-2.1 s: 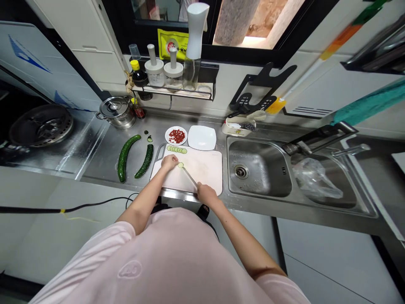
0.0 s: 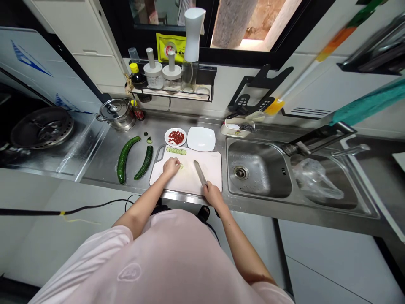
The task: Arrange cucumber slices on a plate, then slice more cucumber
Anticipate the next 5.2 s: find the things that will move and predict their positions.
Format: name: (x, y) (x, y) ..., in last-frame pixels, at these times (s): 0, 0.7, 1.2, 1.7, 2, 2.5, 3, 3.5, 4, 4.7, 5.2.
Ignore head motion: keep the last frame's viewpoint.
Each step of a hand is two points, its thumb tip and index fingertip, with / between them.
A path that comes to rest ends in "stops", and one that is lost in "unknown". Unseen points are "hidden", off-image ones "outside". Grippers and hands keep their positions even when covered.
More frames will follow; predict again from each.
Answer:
kitchen knife with black handle: (201, 175) (201, 174) (201, 174) (201, 173) (201, 174) (201, 173) (199, 174) (194, 179) (191, 180) stops
round cucumber slice: (180, 166) (171, 157) stops
round cucumber slice: (184, 153) (184, 153) (184, 153) (184, 153) (184, 153) (184, 152) (182, 162) (182, 167) stops
left hand: (179, 165)/(179, 164) (170, 157)/(170, 157) (166, 156)/(167, 155) (171, 155)/(171, 152) (181, 154)/(182, 150) (183, 153)/(184, 151) (181, 165)/(180, 164) stops
right hand: (205, 186)/(206, 187) (205, 185)/(206, 186) (205, 185)/(205, 186) (206, 185)/(206, 186) (205, 184)/(205, 185) (205, 185)/(205, 185) (205, 185)/(205, 185) (200, 189)/(200, 189) (198, 190)/(198, 191) (198, 192)/(197, 191) (197, 188)/(195, 187)

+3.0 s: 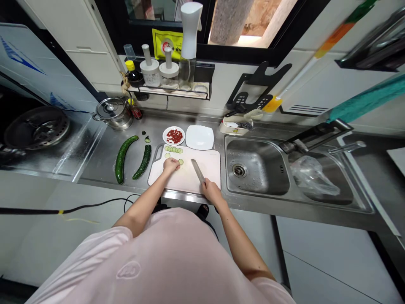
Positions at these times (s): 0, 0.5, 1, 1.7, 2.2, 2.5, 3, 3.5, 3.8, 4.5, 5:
kitchen knife with black handle: (198, 172) (193, 178) (190, 179) (189, 179) (189, 176) (188, 176) (188, 176) (190, 180) (188, 177) (188, 176) (190, 179)
right hand: (204, 183)/(204, 184) (199, 188)/(199, 188) (196, 189)/(197, 189) (197, 190)/(196, 190) (195, 187)/(194, 186) (194, 188)/(194, 186) (195, 187)/(194, 186) (198, 191)/(197, 190) (195, 187)/(194, 186) (195, 188)/(194, 187) (198, 191)/(196, 190)

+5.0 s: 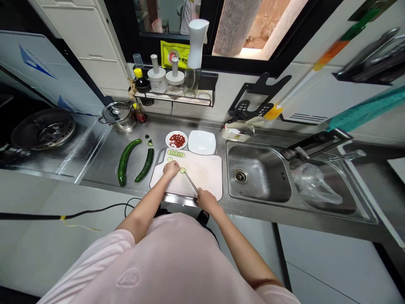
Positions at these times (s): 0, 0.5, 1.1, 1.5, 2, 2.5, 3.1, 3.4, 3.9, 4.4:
kitchen knife with black handle: (192, 183) (191, 180) (190, 181) (190, 181) (192, 183) (190, 181) (192, 183) (193, 185) (206, 177) (206, 178)
right hand: (200, 196)/(198, 195) (198, 192)/(196, 190) (198, 192)/(196, 190) (198, 192)/(196, 190) (200, 196)/(199, 195) (197, 191)/(196, 191) (199, 197)/(199, 195) (199, 197)/(200, 197) (208, 191)/(211, 180) (209, 191)/(210, 192)

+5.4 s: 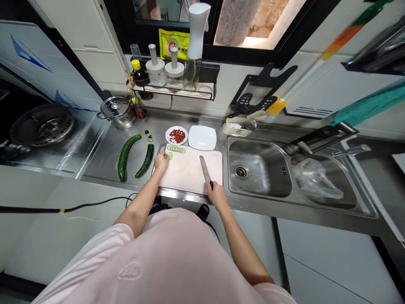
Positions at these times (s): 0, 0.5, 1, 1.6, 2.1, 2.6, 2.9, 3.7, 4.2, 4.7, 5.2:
kitchen knife with black handle: (206, 172) (206, 172) (207, 172) (206, 172) (197, 175) (192, 177) (191, 177) (191, 178) (193, 181) (190, 177) (190, 177)
round cucumber slice: hidden (183, 150) (183, 150) (184, 157) (182, 164) stops
left hand: (167, 157)/(168, 156) (179, 153)/(180, 149) (182, 151)/(184, 149) (182, 157)/(181, 156) (179, 164)/(180, 163) stops
right hand: (208, 183)/(211, 187) (209, 183)/(212, 187) (209, 183)/(212, 187) (209, 183)/(212, 186) (202, 187)/(206, 189) (197, 188)/(201, 190) (197, 188)/(201, 189) (197, 190)/(200, 191) (199, 192)/(202, 194) (196, 188)/(199, 189) (196, 187)/(199, 189)

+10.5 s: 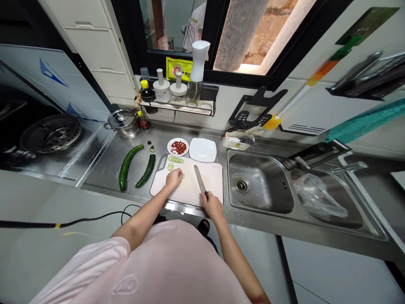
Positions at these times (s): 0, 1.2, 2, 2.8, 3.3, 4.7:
kitchen knife with black handle: (201, 182) (201, 182) (201, 182) (201, 182) (200, 181) (190, 189)
round cucumber slice: (182, 176) (171, 167) hidden hidden hidden hidden
round cucumber slice: (182, 161) (182, 161) (182, 161) (181, 161) (183, 169) (181, 176)
left hand: (181, 176)/(182, 175) (167, 169)/(167, 168) (178, 164)/(178, 160) (180, 161)/(182, 160) (182, 169)/(181, 168) (178, 173)/(179, 172)
right hand: (203, 194)/(206, 197) (203, 194)/(206, 197) (203, 194)/(206, 197) (203, 193)/(206, 197) (203, 193)/(205, 196) (196, 201)/(198, 202)

